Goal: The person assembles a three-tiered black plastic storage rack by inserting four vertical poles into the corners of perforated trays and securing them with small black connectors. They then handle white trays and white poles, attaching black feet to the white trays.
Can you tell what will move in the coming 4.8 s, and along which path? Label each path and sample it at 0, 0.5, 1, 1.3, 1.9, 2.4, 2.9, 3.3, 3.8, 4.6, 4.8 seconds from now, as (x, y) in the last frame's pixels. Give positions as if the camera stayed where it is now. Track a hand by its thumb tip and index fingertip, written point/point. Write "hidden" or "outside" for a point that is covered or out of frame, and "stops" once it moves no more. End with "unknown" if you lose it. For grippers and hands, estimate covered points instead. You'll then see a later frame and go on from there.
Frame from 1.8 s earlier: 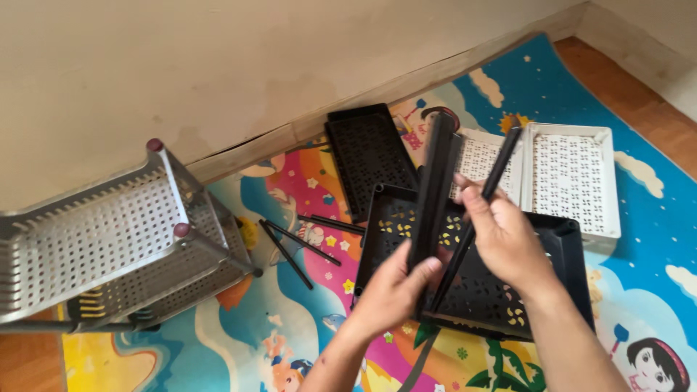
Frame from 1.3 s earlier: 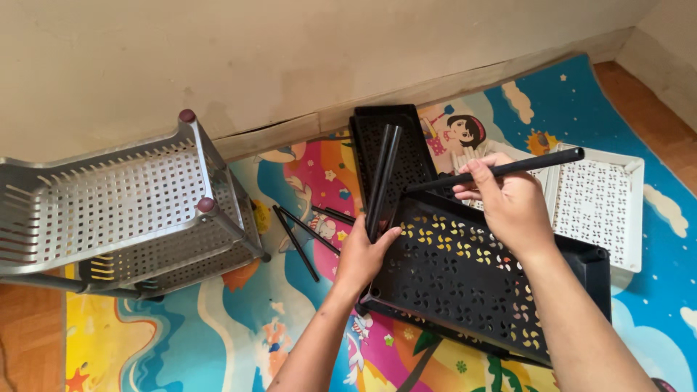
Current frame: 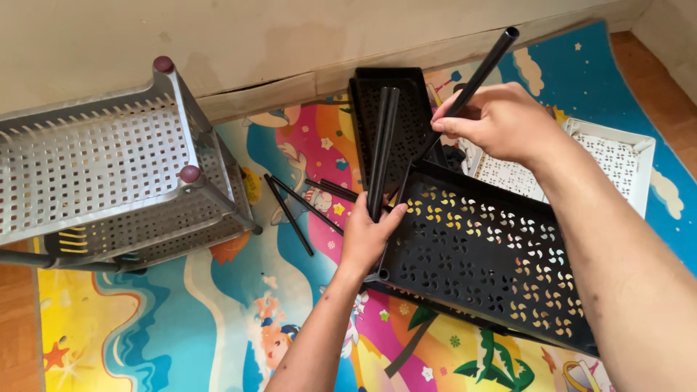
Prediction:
black plastic pole: (463, 96) (462, 102) (499, 134) stops
black plastic pole: hidden hidden (467, 259) (585, 344) outside outside outside outside outside outside outside
black tiered rack base: (495, 256) (499, 264) (582, 333) (582, 333) (553, 306) (536, 290) (540, 283) (539, 278) (538, 281) (534, 286) (530, 286)
left hand: (403, 207)/(386, 206) (398, 202)/(385, 198) (437, 250)/(460, 247) (511, 314)/(540, 310) (498, 289)/(485, 273) (483, 284)/(470, 279) (483, 280)/(475, 277) (482, 280)/(476, 274) (483, 281)/(477, 279) (481, 282)/(478, 281) (488, 289)/(479, 276)
right hand: (440, 125)/(440, 121) (433, 121)/(441, 119) (475, 228)/(454, 211) (557, 293)/(534, 275) outside outside outside outside outside outside (689, 221)/(696, 220)

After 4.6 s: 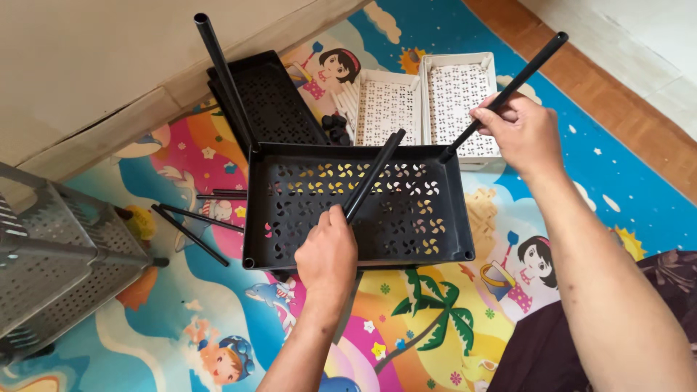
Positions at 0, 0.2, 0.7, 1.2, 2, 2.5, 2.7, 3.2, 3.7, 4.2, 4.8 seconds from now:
black plastic pole: hidden hidden (443, 209) (457, 225) (529, 227) (516, 225) (517, 222) (523, 239) stops
black plastic pole: hidden hidden (425, 207) (433, 206) (398, 203) (409, 206) (412, 205) (400, 217) (352, 213) (354, 276) (386, 184)
left hand: (338, 221)/(335, 221) (347, 225)/(337, 218) (434, 252)/(454, 251) (435, 261)/(452, 243) (418, 254)/(409, 247) (418, 253)/(410, 250) (420, 254)/(410, 252) (388, 263)/(405, 250) (317, 274)/(339, 249) (315, 285)/(318, 267) (253, 262)/(255, 241)
right hand: (477, 110)/(482, 105) (469, 108)/(477, 105) (459, 193)/(438, 181) (474, 197)/(458, 189) (520, 235)/(510, 225) (500, 235)/(503, 224) (501, 230)/(510, 223) (455, 269)/(454, 251) (340, 190)/(330, 178) (312, 299)/(301, 283) (388, 170)/(389, 169)

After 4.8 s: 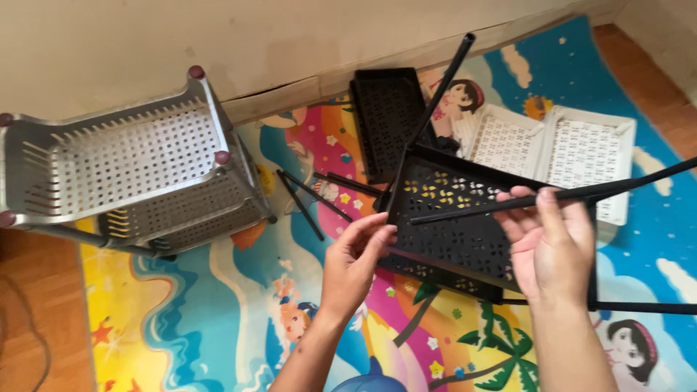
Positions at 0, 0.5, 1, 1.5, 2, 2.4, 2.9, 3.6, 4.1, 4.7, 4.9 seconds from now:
black plastic pole: (440, 90) (440, 90) (440, 90) (440, 90) (440, 90) (440, 90) (440, 90) (440, 90) (524, 82) (539, 62) (551, 52)
black plastic pole: (648, 179) (648, 179) (648, 179) (648, 179) (648, 179) (648, 179) (648, 179) (648, 179) outside outside outside
black plastic pole: (648, 307) (648, 307) (648, 307) (648, 307) (648, 307) (648, 307) (648, 307) (648, 307) outside outside (677, 276)
black plastic pole: (517, 204) (476, 203) (473, 200) (407, 208) (416, 209) (413, 197) (402, 200) (378, 210) (448, 169) (477, 132) (491, 127)
black tiered rack base: (490, 226) (494, 223) (491, 220) (493, 220) (494, 221) (496, 222) (493, 231) (473, 231) (524, 218) (540, 192) (545, 190)
left hand: (381, 235)/(386, 217) (390, 245)/(387, 225) (385, 241)/(383, 224) (384, 241)/(383, 226) (384, 239)/(382, 224) (393, 241)/(385, 221) (392, 238)/(388, 225) (385, 243)/(378, 238) (438, 212)/(432, 201) (457, 180)/(452, 169) (437, 176)/(433, 166)
right hand: (549, 192)/(547, 191) (442, 209)/(451, 197) (438, 207)/(434, 198) (390, 222)/(383, 210) (392, 218)/(391, 203) (392, 208)/(402, 203) (400, 222)/(401, 209) (483, 274)/(496, 262) (604, 287)/(586, 284) (615, 263)/(600, 262) (629, 261)/(603, 266)

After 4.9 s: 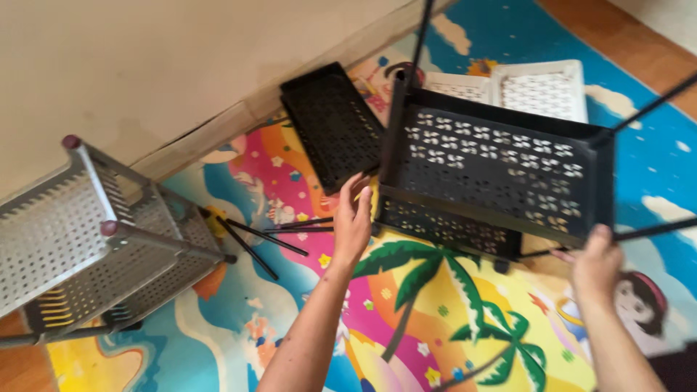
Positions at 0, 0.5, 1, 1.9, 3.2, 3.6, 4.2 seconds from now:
black plastic pole: (424, 27) (398, 54) (415, 42) stops
black plastic pole: (659, 101) hidden hidden outside stops
black plastic pole: (657, 230) hidden hidden outside outside outside hidden
black plastic pole: (393, 128) (413, 121) (403, 139) stops
black perforated tray: (334, 122) (327, 121) (317, 127) (251, 85) outside hidden hidden
left hand: (366, 190)/(362, 179) (330, 172)/(324, 180) (315, 177)/(313, 171) (192, 300)/(201, 248) (441, 227)/(453, 138) outside unknown
right hand: (603, 223)/(579, 233) (584, 237)/(573, 242) (569, 237)/(566, 239) (548, 266)/(522, 227) unknown

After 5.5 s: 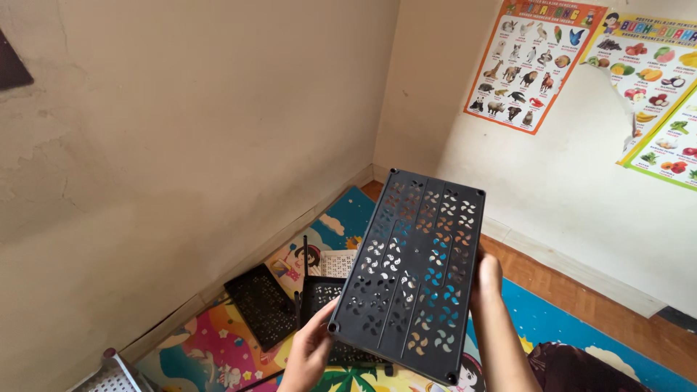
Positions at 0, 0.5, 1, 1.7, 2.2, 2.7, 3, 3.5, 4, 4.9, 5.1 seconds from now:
black perforated tray: (411, 272) (429, 272) (380, 270) (365, 304) (377, 292) (364, 275) (364, 277) (361, 278) (357, 281) stops
left hand: (335, 335)/(338, 299) (339, 338)/(343, 313) (310, 313)/(331, 294) (281, 341)/(289, 310) (289, 311)/(300, 289) (293, 275)/(289, 281) (293, 276)/(291, 278) (294, 277)/(290, 283) (290, 281)/(288, 281) stops
right hand: (477, 251)/(461, 241) (503, 257)/(478, 244) (452, 312)/(454, 295) (461, 266)/(464, 257) (458, 276)/(450, 269) (434, 279)/(431, 279) (429, 280)/(429, 281) (426, 280)/(428, 282) (423, 284)/(425, 285) (417, 289)/(421, 284) (420, 291)/(422, 285)

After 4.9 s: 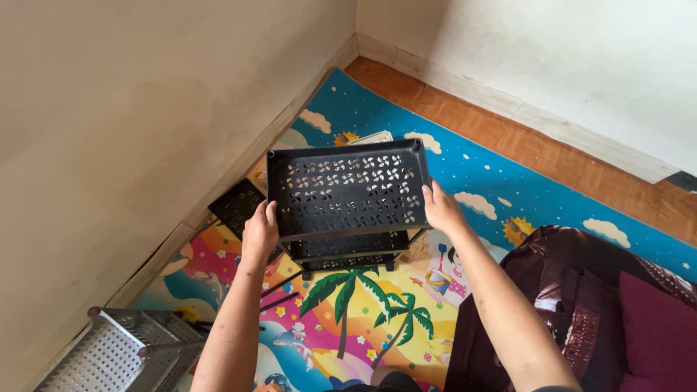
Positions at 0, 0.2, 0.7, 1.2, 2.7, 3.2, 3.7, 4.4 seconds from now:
black perforated tray: (348, 189) (349, 188) (352, 190) (353, 190) (359, 190) (356, 184) (363, 198) (362, 187)
left hand: (272, 203)/(270, 200) (272, 204)/(268, 201) (269, 204)/(267, 200) (271, 170)/(267, 170) (276, 143)/(277, 151) (274, 169)/(277, 190) (283, 174)/(281, 192) (291, 179)/(284, 196)
right hand: (425, 186)/(428, 178) (428, 187)/(430, 179) (426, 138)/(420, 139) (414, 132)/(417, 135) (420, 131)/(424, 142) (418, 148)/(429, 145) (417, 171)/(433, 158) (424, 168)/(434, 164)

